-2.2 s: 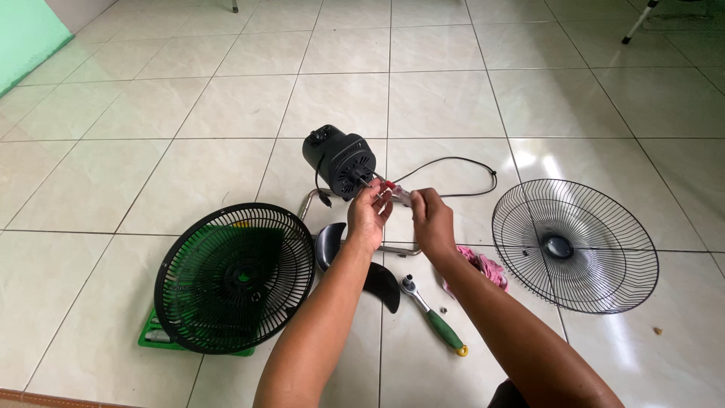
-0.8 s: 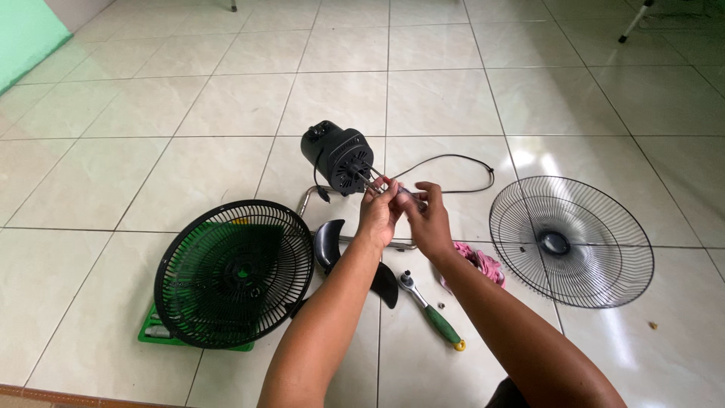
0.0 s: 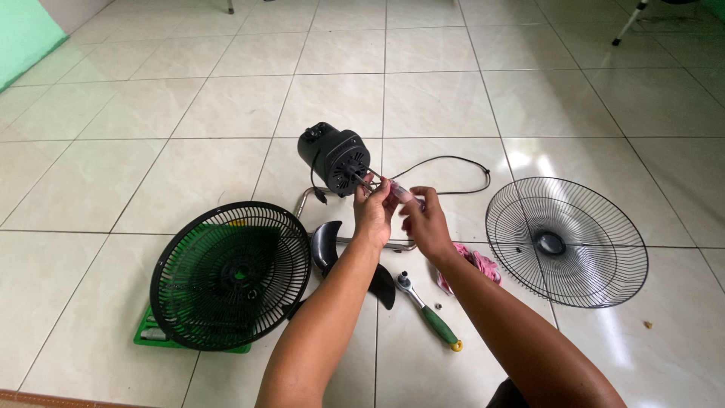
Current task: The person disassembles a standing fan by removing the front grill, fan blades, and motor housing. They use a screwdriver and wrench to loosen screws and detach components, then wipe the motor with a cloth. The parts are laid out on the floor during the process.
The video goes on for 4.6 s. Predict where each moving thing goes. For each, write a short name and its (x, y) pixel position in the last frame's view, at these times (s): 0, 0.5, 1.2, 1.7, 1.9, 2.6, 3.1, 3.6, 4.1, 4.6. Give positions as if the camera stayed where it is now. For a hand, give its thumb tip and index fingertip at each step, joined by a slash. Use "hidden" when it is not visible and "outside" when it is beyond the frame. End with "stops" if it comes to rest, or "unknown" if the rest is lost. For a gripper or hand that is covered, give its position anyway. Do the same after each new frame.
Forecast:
left hand: (386, 180)/(373, 172) (383, 187)/(368, 176) (383, 180)/(372, 172) (383, 181)/(374, 175) (382, 181)/(373, 174) (380, 181)/(369, 176) (380, 178)/(369, 176) (369, 172)/(368, 172) (359, 165)/(363, 166) (355, 162)/(360, 165)

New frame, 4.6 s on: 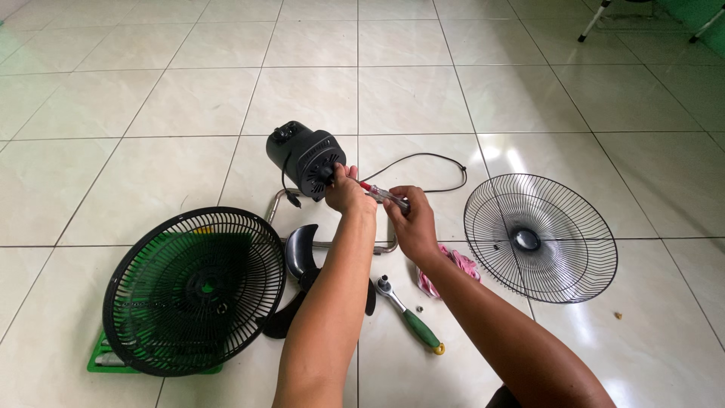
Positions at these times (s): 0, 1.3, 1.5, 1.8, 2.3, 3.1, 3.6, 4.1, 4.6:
screwdriver with clear and red handle: (379, 194) (465, 212) (512, 233) (532, 251) (430, 226) (351, 218) (352, 217) (351, 216) (353, 209)
left hand: (335, 165)/(340, 168) (399, 209)/(406, 217) (484, 247)/(481, 250) (509, 242)/(505, 247) (416, 199)/(421, 206) (336, 198)/(328, 188) (336, 197)/(329, 187) (322, 194)/(306, 186) (317, 193)/(309, 188)
right hand: (387, 201)/(393, 194) (477, 217)/(471, 221) (524, 234)/(515, 243) (541, 252)/(536, 264) (440, 232)/(432, 232) (362, 229)/(352, 220) (361, 225)/(354, 218) (365, 218)/(355, 218) (358, 209)/(353, 209)

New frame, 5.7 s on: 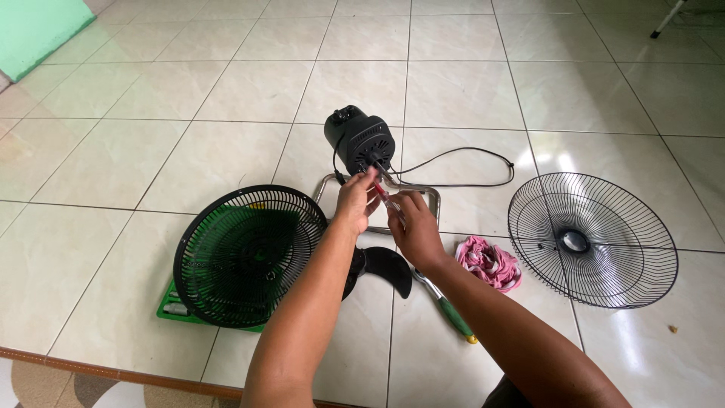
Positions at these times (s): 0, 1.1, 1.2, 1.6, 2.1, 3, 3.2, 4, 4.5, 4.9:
screwdriver with clear and red handle: (385, 197) (385, 200) (387, 200) (387, 201) (391, 200) (387, 199) (389, 202) (418, 209) (572, 251) (587, 254)
left hand: (371, 173)/(376, 174) (370, 173)/(371, 172) (374, 174)/(372, 175) (371, 175)/(370, 174) (373, 173)/(371, 174) (370, 172)/(369, 172) (366, 171)/(369, 171) (367, 184)/(370, 192) (523, 234)/(520, 237) (550, 234)/(549, 233)
right hand: (390, 212)/(391, 196) (391, 212)/(397, 196) (388, 214)/(399, 194) (391, 212)/(398, 202) (391, 213)/(401, 195) (394, 211)/(399, 198) (394, 218)/(395, 199) (438, 218)/(432, 207) (579, 253)/(579, 262) (589, 252)/(592, 260)

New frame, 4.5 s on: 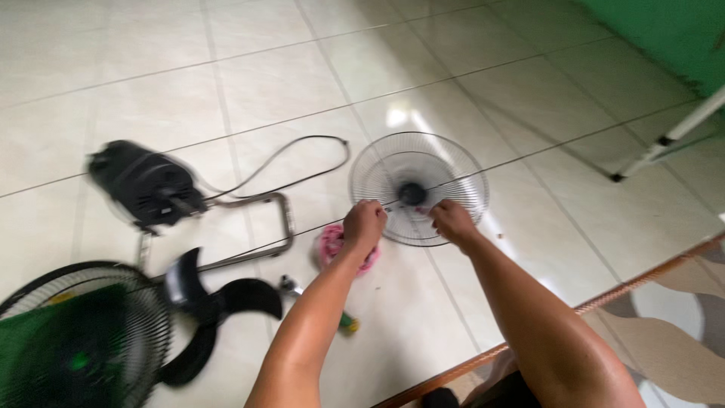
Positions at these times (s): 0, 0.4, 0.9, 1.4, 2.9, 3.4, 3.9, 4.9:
screwdriver with clear and red handle: (424, 211) (434, 210) (289, 211) (245, 223) (235, 215) (237, 214) (236, 203) (243, 208)
left hand: (381, 210)/(380, 213) (403, 202)/(403, 200) (267, 185)/(267, 181) (230, 209)/(219, 194) (211, 199)/(206, 212) (217, 195)/(215, 202) (190, 202)/(174, 208) (198, 199)/(124, 166)
right hand: (428, 211)/(432, 219) (434, 209)/(440, 213) (296, 217)/(291, 207) (251, 229)/(247, 222) (241, 229)/(241, 211) (247, 213)/(241, 213) (246, 201)/(239, 210) (249, 202)/(241, 208)

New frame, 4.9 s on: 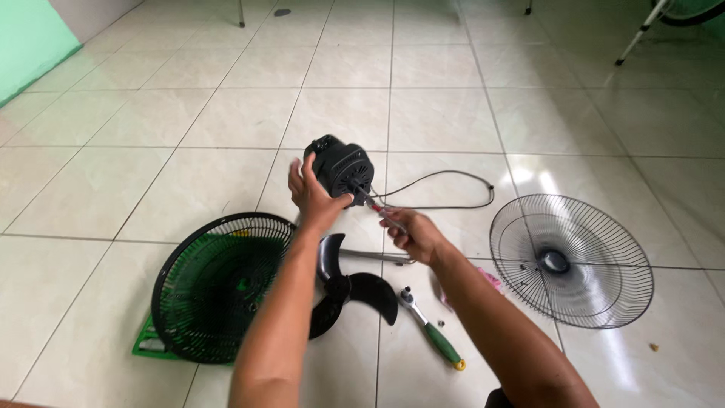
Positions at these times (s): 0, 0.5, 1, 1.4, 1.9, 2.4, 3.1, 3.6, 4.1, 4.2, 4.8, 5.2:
left hand: (350, 197)/(310, 157) (354, 190)/(336, 146) (354, 187)/(329, 145) (331, 211)/(320, 206) (369, 204)/(366, 199) (370, 202)/(365, 196) (364, 200)/(361, 196) (361, 199)/(360, 195) (362, 200)/(361, 195) (363, 200)/(362, 195) (363, 199)/(361, 196) (366, 197)/(369, 196)
right hand: (391, 211)/(381, 214) (384, 209)/(373, 216) (386, 219)/(386, 214) (389, 222)/(389, 222) (396, 220)/(393, 222) (394, 219)/(390, 222) (392, 218)/(385, 222) (379, 222)/(386, 216) (381, 219)/(385, 218) (381, 218)/(386, 217) (387, 214)/(385, 218) (393, 212)/(395, 212)

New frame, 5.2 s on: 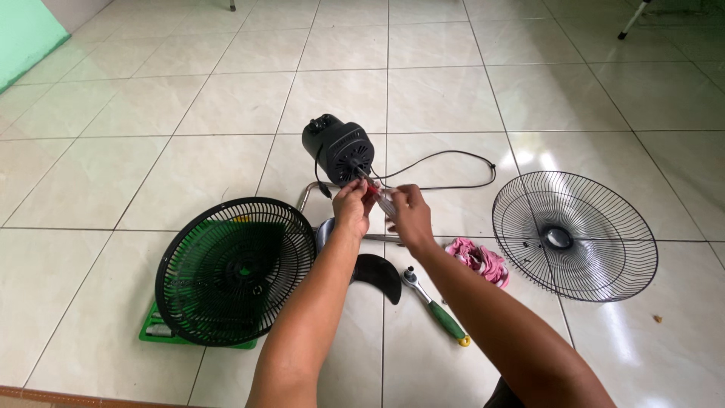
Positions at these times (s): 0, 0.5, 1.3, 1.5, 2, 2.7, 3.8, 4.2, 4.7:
right hand: (391, 193)/(393, 194) (396, 198)/(383, 200) (392, 208)/(391, 192) (396, 204)/(385, 201) (383, 209)/(381, 193) (389, 202)/(383, 200) (395, 203)/(387, 196) (394, 201)/(387, 198) (384, 206)/(382, 200)

